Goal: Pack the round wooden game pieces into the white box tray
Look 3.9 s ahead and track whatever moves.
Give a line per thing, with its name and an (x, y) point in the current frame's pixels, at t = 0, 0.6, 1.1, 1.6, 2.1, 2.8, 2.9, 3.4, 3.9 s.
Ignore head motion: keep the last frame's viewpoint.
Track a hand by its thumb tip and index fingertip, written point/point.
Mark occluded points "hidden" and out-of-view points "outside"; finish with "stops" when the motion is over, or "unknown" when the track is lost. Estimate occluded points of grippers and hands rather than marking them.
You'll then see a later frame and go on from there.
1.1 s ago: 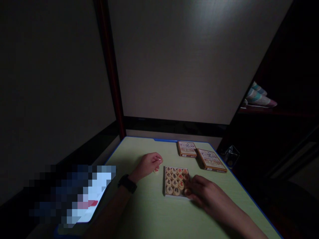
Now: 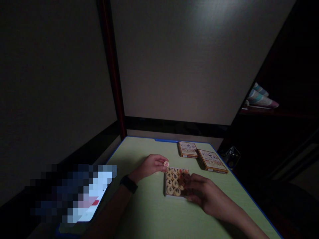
round wooden game piece: (166, 164) (181, 179) (190, 194) stops
round wooden game piece: hidden hidden hidden (145, 171) (147, 169) (169, 169) (173, 171) (183, 189) hidden
round wooden game piece: (157, 170) (157, 170) (157, 170) (157, 170) (157, 170) (151, 163) (151, 163) (155, 164) (155, 165)
left hand: (169, 171)/(168, 164) (173, 175)/(174, 173) (166, 159)/(164, 163) (157, 151)/(157, 155) (146, 176)/(148, 171) (150, 164)/(151, 164) (150, 164)/(152, 164) (153, 165)/(155, 166) (153, 166)/(156, 166)
right hand: (188, 196)/(180, 192) (184, 182)/(177, 179) (196, 196)/(187, 197) (194, 203)/(184, 191) (177, 180)/(172, 176) (169, 172)/(170, 173) (173, 174)/(173, 176) (189, 191)/(184, 194) (186, 193)/(184, 202)

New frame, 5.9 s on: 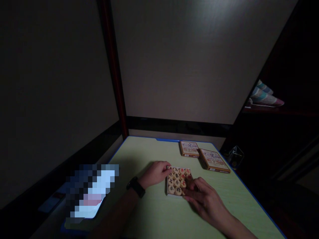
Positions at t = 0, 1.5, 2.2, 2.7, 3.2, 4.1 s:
printed orange-edged box lid: hidden (212, 160) (194, 170) (180, 177) (180, 181) (180, 183)
left hand: (171, 170)/(172, 170) (185, 204)/(186, 172) (173, 163)/(173, 157) (168, 163)/(170, 164) (169, 165)/(171, 167) (180, 180)/(181, 168)
right hand: (187, 196)/(181, 194) (202, 161)/(208, 153) (190, 175)/(192, 159) (168, 180)/(175, 173) (184, 190)/(179, 183) (180, 185)/(180, 171)

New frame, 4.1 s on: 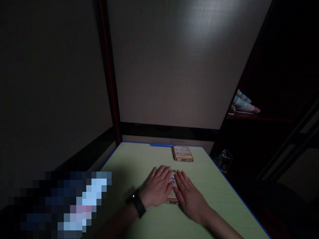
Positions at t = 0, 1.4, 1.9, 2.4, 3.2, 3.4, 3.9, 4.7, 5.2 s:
printed orange-edged box lid: (173, 186) (178, 185) (175, 181) (174, 190) (173, 190) (173, 190) (170, 175) (170, 169) (170, 168)
printed orange-edged box lid: (183, 153) (183, 153) (183, 159) (174, 176) (173, 176) (173, 176) (170, 163) (171, 158) (170, 157)
left hand: (173, 184)/(174, 172) (183, 208)/(179, 176) (178, 201)/(167, 166) (167, 199)/(166, 165) (162, 199)/(167, 166) (162, 199)/(166, 166) (164, 180)/(165, 154) (162, 162)/(161, 153) (162, 161)/(161, 153)
right hand: (173, 189)/(173, 175) (179, 150)/(182, 151) (183, 154)/(183, 154) (178, 167)/(179, 162) (181, 196)/(178, 173) (181, 195)/(178, 175) (178, 177)/(174, 163) (181, 160)/(179, 156) (181, 160)/(178, 156)

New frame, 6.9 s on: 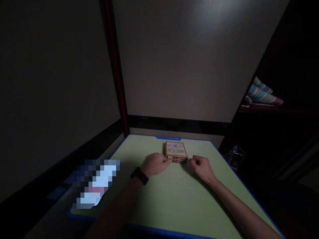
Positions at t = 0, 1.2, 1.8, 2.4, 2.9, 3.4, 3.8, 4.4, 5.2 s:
printed orange-edged box lid: (176, 149) (176, 149) (176, 149) (176, 149) (177, 149) (177, 150) (178, 150) (169, 153) (172, 161)
left hand: (166, 162)/(164, 168) (164, 166)/(163, 170) (164, 156)/(165, 155) (170, 158)/(172, 152) (171, 159)/(173, 151) (172, 159)/(174, 150) (172, 154)/(173, 149) (167, 151)/(169, 148) (169, 156)/(173, 154)
right hand: (190, 160)/(194, 168) (189, 165)/(191, 172) (189, 158)/(190, 166) (184, 154)/(181, 157) (183, 153)/(181, 154) (183, 151)/(184, 156) (183, 151)/(186, 156) (176, 156)/(178, 148) (175, 178)/(173, 151)

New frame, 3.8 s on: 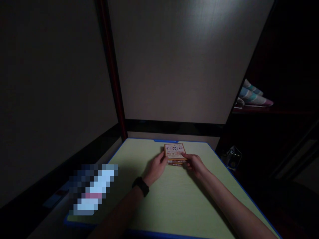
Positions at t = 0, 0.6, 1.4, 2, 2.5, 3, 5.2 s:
printed orange-edged box lid: (175, 152) (166, 155) (170, 164) (171, 158) (189, 142) (200, 158) (202, 158)
white box tray: hidden hidden hidden (165, 170) (168, 160) (164, 156) (143, 145)
left hand: (169, 157)/(171, 151) (164, 153)/(167, 151) (167, 159)/(171, 156) (157, 148)/(175, 155) (158, 148)/(173, 152) (154, 146)/(166, 147) (142, 140)/(141, 139)
right hand: (180, 153)/(183, 158) (173, 158)/(175, 150) (173, 180)/(170, 153) (172, 177)/(172, 149) (190, 154)/(190, 138) (206, 169)/(199, 153) (143, 141)/(140, 143)

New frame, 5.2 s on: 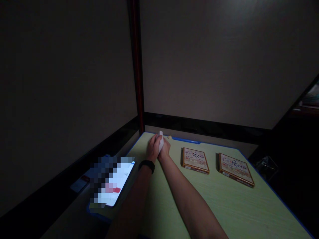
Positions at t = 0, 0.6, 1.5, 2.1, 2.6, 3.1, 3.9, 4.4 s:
white box tray: (160, 141) (160, 143) (162, 144) (162, 144) (160, 141) (151, 138) (157, 136) (199, 141)
left hand: (160, 136)/(159, 135) (159, 136)/(159, 134) (164, 142)/(164, 136) (165, 145)/(163, 138) (163, 143)/(162, 136) (148, 137)/(149, 133) (153, 134)/(148, 126) (182, 147)/(178, 134)
right hand: (161, 137)/(158, 138) (157, 140)/(156, 141) (156, 145)/(155, 142) unknown

